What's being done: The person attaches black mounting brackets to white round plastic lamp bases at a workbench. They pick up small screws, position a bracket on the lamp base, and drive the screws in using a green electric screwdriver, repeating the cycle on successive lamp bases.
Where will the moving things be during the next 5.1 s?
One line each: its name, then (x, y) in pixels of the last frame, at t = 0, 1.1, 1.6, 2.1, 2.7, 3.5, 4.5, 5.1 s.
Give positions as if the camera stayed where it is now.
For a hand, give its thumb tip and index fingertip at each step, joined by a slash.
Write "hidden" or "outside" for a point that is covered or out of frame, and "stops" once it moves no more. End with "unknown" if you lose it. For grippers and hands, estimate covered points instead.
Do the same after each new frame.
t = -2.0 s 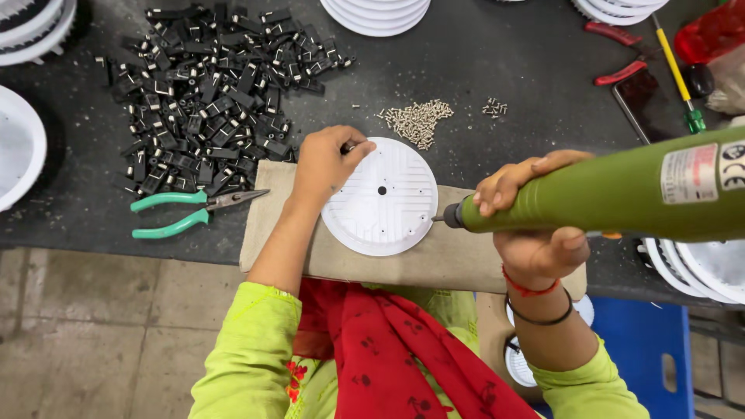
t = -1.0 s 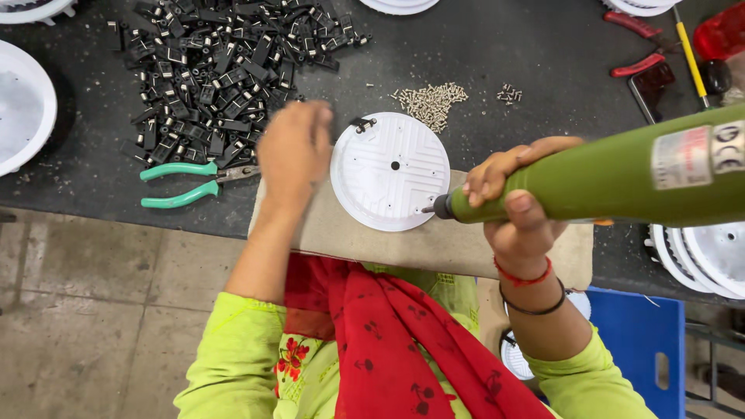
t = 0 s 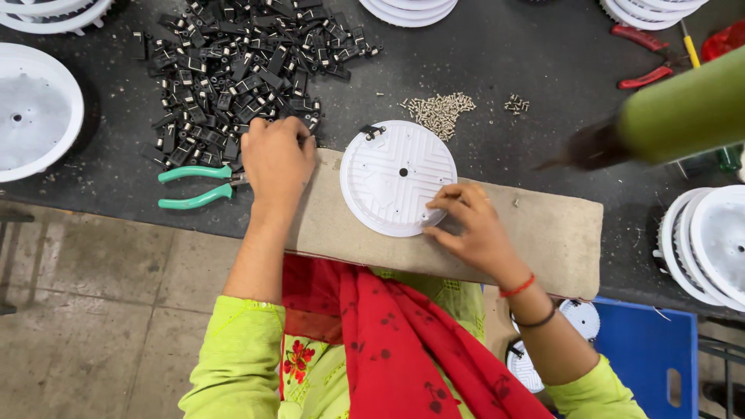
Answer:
white round lamp base: (398, 178) (383, 172) (383, 172) (383, 172) (383, 172) (386, 171) (388, 171) (392, 170)
black mounting bracket: hidden (417, 233) (414, 233) (416, 252) (412, 224) (414, 220) (419, 218) (424, 214)
left hand: (310, 140)/(302, 135) (407, 240)/(406, 228) (402, 234)/(402, 237) (395, 247)/(406, 253) (409, 211)/(396, 202) (413, 219)/(405, 218) (417, 219)/(407, 217) (422, 218)/(409, 216)
right hand: (429, 229)/(433, 204) (431, 239)/(434, 230) (430, 230)/(423, 228) (429, 256)/(427, 264) (404, 237)/(423, 238) (471, 140)/(468, 133) (456, 152)/(454, 148) (438, 202)/(441, 193)

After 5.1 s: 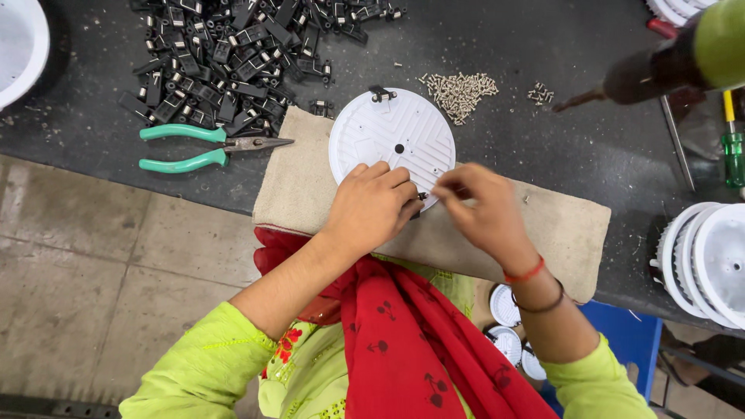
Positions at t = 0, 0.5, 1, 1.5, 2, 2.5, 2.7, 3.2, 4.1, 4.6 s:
green electric screwdriver: (687, 61) (614, 146) (593, 200) (591, 203) (599, 220) (586, 217) (586, 213) (611, 159) outside outside
black mounting bracket: (420, 201) (420, 202) (427, 200) (430, 199) (435, 199) (440, 201) (440, 203) (427, 196) (415, 226) (418, 226)
left hand: (417, 205)/(405, 202) (418, 208)/(404, 203) (424, 208)/(411, 202) (427, 209)/(414, 203) (431, 208)/(420, 204) (437, 211)/(424, 205) (436, 211)/(423, 208) (425, 211)/(419, 162) (423, 239)/(416, 226) (417, 237)/(409, 234)
right hand: (436, 191)/(440, 182) (620, 108)/(662, 70) (567, 180)/(618, 150) (554, 184)/(605, 160) (567, 221)/(612, 165) (555, 219)/(555, 187) (560, 220)/(573, 171) (592, 161)/(626, 114) (431, 234)/(427, 226) (424, 236)/(426, 229)

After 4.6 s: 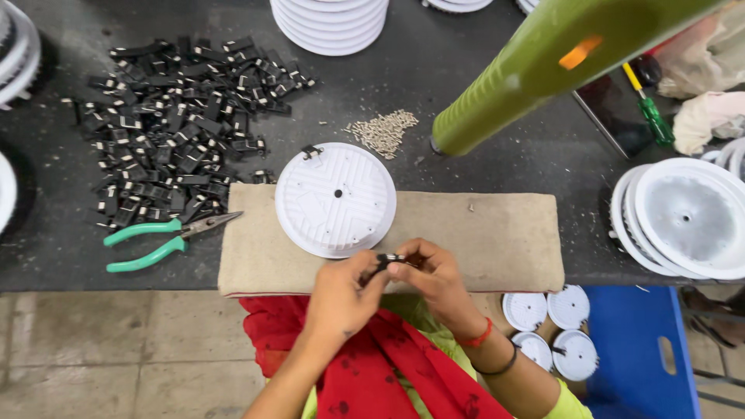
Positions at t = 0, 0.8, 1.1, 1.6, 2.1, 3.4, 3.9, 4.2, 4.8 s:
green electric screwdriver: (553, 61) (553, 61) (553, 61) (553, 61) (553, 61) (553, 61) (553, 61) (553, 61) (510, 128)
black mounting bracket: (388, 261) (371, 257) (381, 261) (388, 266) (378, 244) (378, 238) (385, 237) stops
left hand: (386, 272)/(378, 270) (383, 267)/(365, 271) (389, 271)/(393, 268) (373, 265)/(370, 262) (368, 232)/(361, 217) (376, 237)/(368, 238) (382, 237)/(369, 238) (383, 238)/(371, 237) (388, 239)/(374, 238)
right hand: (396, 269)/(397, 261) (420, 188)/(419, 181) (403, 263)/(404, 279) (400, 265)/(405, 276) (372, 259)/(388, 252) (458, 159)/(460, 155) (394, 229)/(390, 220) (400, 234)/(394, 224) (619, 84)/(542, 57)

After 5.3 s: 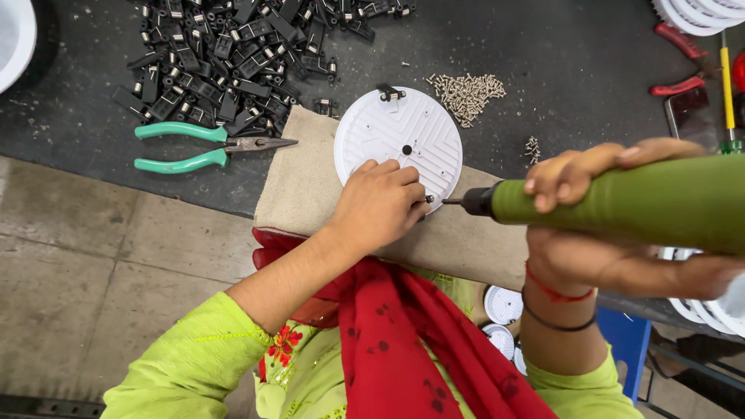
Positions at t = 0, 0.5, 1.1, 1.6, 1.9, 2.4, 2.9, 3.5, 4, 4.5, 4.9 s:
green electric screwdriver: (617, 203) (598, 201) (596, 195) outside (738, 83) (738, 83) (738, 83) (674, 178) (609, 191) (598, 191) (593, 197)
left hand: (427, 210)/(412, 205) (426, 211)/(413, 205) (424, 210)/(415, 179) (427, 213)/(407, 166) (426, 213)/(405, 166) (427, 213)/(409, 167) (426, 213)/(414, 166) (434, 214)/(415, 165) (437, 214)/(419, 165) stops
right hand: (740, 290)/(615, 182) (699, 280)/(586, 178) (707, 239)/(571, 177) (685, 208)/(643, 141) (576, 141)/(569, 133) (524, 156)/(523, 149) (440, 205)/(431, 199) (681, 162)/(713, 137) (552, 171)/(597, 149) (542, 173)/(582, 152) (533, 181)/(578, 162)

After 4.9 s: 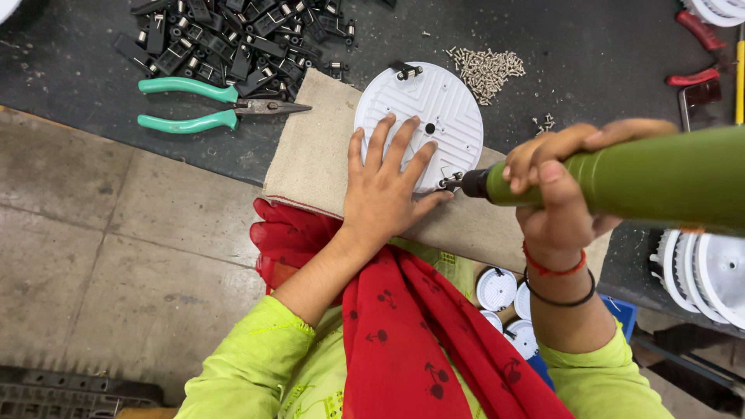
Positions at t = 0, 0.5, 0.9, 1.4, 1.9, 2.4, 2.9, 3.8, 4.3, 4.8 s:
green electric screwdriver: (617, 178) (605, 198) (643, 162) (700, 171) (682, 171) (661, 167) (644, 168) (640, 128) (634, 126) (641, 81)
white round lamp base: (419, 128) (421, 132) (419, 128) (404, 186) (407, 178) (406, 182) stops
black mounting bracket: (451, 182) (451, 182) (450, 183) (364, 210) hidden hidden hidden hidden hidden hidden
left hand: (448, 198)/(432, 144) (451, 202)/(435, 152) (456, 200)/(445, 157) (385, 202)/(365, 175) (417, 236)/(394, 197) (446, 208)/(436, 142) (447, 212)/(439, 142) unknown
right hand: (551, 162)/(600, 143) (536, 177)/(585, 157) (630, 171)/(655, 106) outside outside/(703, 137) (726, 243)/(640, 142) (734, 248)/(630, 147) outside/(637, 98) outside/(637, 91) outside/(627, 58)

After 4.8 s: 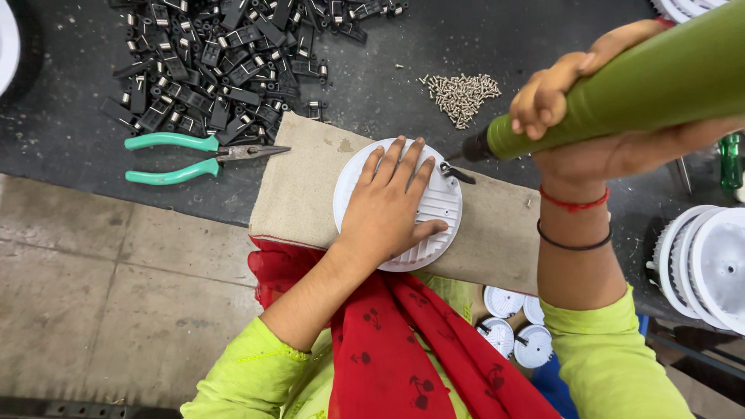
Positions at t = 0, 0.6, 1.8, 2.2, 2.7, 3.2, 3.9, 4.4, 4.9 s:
green electric screwdriver: (611, 95) outside outside stops
black mounting bracket: (456, 173) (449, 194) (450, 189) (443, 189) (445, 199) (441, 202) (437, 220) (420, 191) (395, 187)
left hand: (441, 228)/(429, 159) (434, 202)/(442, 173) (439, 200)/(441, 181) (424, 198)/(425, 185) (426, 207)/(426, 195) (420, 204)/(419, 196) (417, 217)/(416, 214) (393, 197)/(392, 187) (370, 199)/(369, 198)
right hand: (742, 119)/(596, 74) (646, 191)/(608, 127) (449, 193)/(447, 177) (465, 198)/(452, 185) (451, 200)/(448, 193) (482, 187)/(478, 186) (439, 211)/(442, 209) (470, 98)/(467, 109) (451, 194)/(445, 176)

